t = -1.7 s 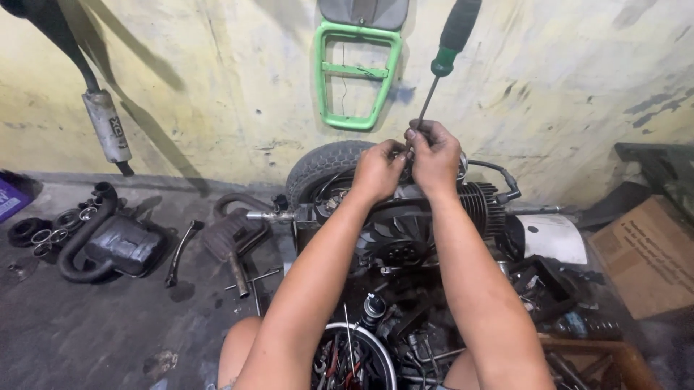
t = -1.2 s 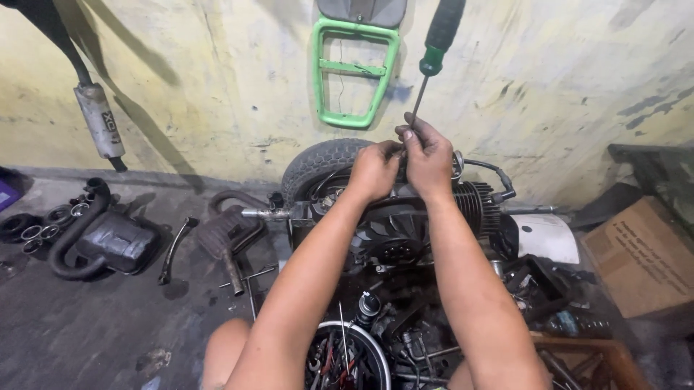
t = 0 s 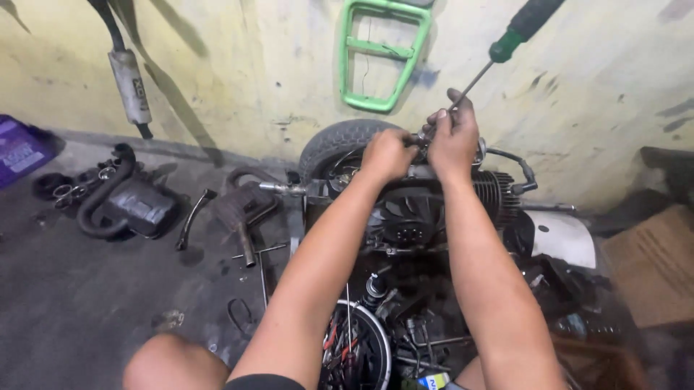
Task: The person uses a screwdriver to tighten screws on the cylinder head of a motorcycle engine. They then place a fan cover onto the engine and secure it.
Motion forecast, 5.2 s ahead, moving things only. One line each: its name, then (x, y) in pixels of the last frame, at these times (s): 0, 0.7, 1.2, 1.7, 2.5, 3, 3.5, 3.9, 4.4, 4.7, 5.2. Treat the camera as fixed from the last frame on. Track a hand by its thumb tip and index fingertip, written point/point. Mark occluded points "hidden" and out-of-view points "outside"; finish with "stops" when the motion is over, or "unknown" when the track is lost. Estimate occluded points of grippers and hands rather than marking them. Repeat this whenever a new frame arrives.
green-handled screwdriver: (502, 51) (482, 55) (453, 83) (429, 95) (453, 101) (453, 102) (456, 103) (458, 102) (464, 102) (442, 111) (447, 110)
left hand: (412, 150)/(411, 145) (416, 152)/(417, 147) (415, 152)/(413, 148) (419, 151)/(415, 147) (416, 150)/(413, 148) (419, 148)/(417, 147) (420, 150)/(415, 147) (421, 148)/(418, 145) (421, 120)/(422, 118) (416, 126)/(414, 120) (424, 132)/(421, 125)
right hand: (447, 114)/(451, 93) (458, 117)/(461, 96) (443, 123)/(441, 119) (430, 127)/(429, 126) (437, 125)/(438, 124) (439, 124)/(437, 123) (438, 124)/(438, 123) (439, 122)/(440, 123) (439, 123)/(437, 117) (421, 124)/(426, 121) (420, 125)/(428, 119)

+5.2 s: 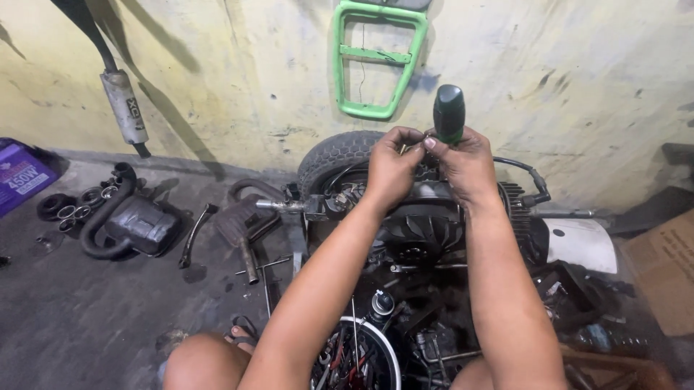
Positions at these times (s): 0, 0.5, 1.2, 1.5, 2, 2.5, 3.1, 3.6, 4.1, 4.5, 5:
green-handled screwdriver: (449, 122) (454, 130) (448, 134) (448, 135) (445, 137) (445, 136) (445, 137) (443, 140) (444, 139) (458, 130) (470, 127)
right hand: (421, 139)/(429, 133) (425, 139)/(433, 138) (425, 146)/(430, 139) (426, 146)/(430, 139) (426, 147)/(432, 141) (426, 146)/(434, 141) (424, 147)/(436, 144) (421, 148)/(433, 146) (422, 146)/(434, 145) (434, 137)/(443, 137) (436, 138)/(441, 127)

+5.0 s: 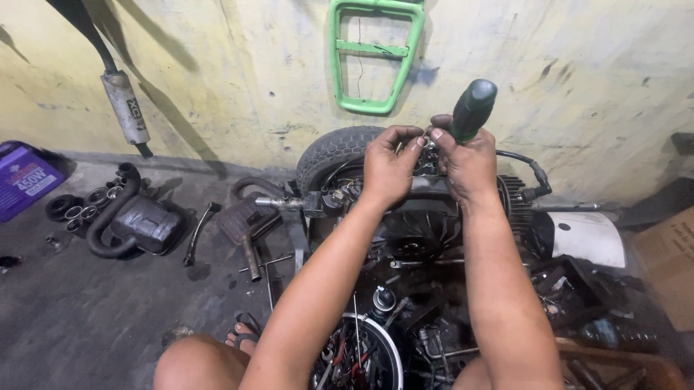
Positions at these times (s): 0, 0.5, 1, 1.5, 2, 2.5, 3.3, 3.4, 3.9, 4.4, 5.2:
green-handled screwdriver: (468, 120) (464, 120) (447, 128) (450, 125) (483, 120) (511, 151) (498, 148) (498, 148) (498, 148) (500, 151) (498, 154)
left hand: (420, 142)/(421, 133) (418, 140)/(423, 132) (413, 136)/(411, 123) (416, 130)/(416, 125) (416, 139)/(417, 130) (419, 140)/(421, 135) (421, 143)/(429, 147) (420, 144)/(430, 150) (422, 146)/(428, 153) (424, 147)/(428, 155) (425, 149)/(427, 159)
right hand: (433, 132)/(439, 120) (431, 130)/(435, 122) (424, 135)/(428, 136) (424, 131)/(430, 141) (442, 119)/(426, 137) (452, 127)/(442, 129) (429, 136)/(427, 133) (429, 136)/(425, 133) (430, 139)/(427, 135) (432, 141)/(429, 138) (433, 143)/(428, 141)

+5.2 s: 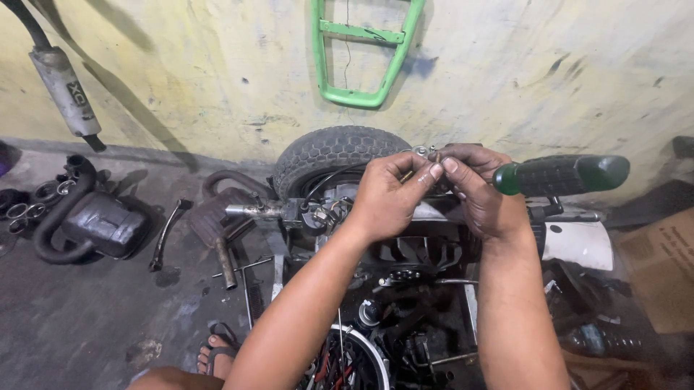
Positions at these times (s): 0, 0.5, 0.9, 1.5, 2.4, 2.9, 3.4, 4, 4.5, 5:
green-handled screwdriver: (529, 178) (530, 178) (530, 178) (527, 171) (520, 158) (521, 160) (510, 156) (480, 158) (492, 151) (490, 149)
left hand: (438, 168)/(439, 180) (440, 169)/(439, 179) (441, 172)/(437, 182) (443, 174)/(436, 168) (413, 155)/(418, 147) (416, 160)/(420, 151) (403, 128)/(412, 122) (416, 140)/(423, 124) (426, 162)/(428, 150) (424, 162)/(429, 143)
right hand: (446, 159)/(439, 155) (446, 160)/(439, 155) (446, 160)/(439, 156) (449, 152)/(444, 158) (459, 134)/(447, 137) (458, 135)/(446, 137) (444, 143)/(441, 138) (428, 158)/(431, 146) (433, 152)/(432, 139) (434, 154)/(431, 141)

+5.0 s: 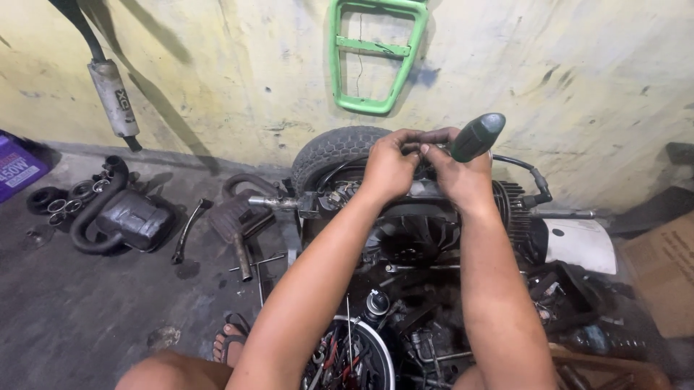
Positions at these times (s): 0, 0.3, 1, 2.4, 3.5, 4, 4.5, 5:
green-handled screwdriver: (472, 143) (477, 140) (519, 132) (479, 64) (465, 44) (460, 36) (487, 51) (467, 47)
right hand: (425, 148)/(423, 137) (434, 132)/(429, 132) (454, 119)/(447, 137) (438, 112)/(435, 96) (436, 119)/(429, 107) (424, 123)/(424, 109) (436, 123)/(434, 114) (430, 123)/(435, 116)

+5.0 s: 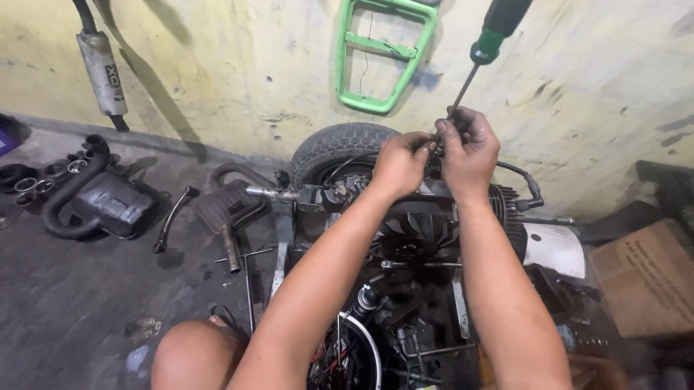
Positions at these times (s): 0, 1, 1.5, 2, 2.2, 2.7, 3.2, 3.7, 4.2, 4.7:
green-handled screwdriver: (485, 50) (529, 52) (507, 47) (501, 48) (502, 47) (482, 41) (495, 38) (496, 43) (481, 42) (506, 56)
right hand: (443, 119)/(448, 113) (458, 121)/(454, 119) (454, 122)/(450, 119) (449, 122)/(449, 113) stops

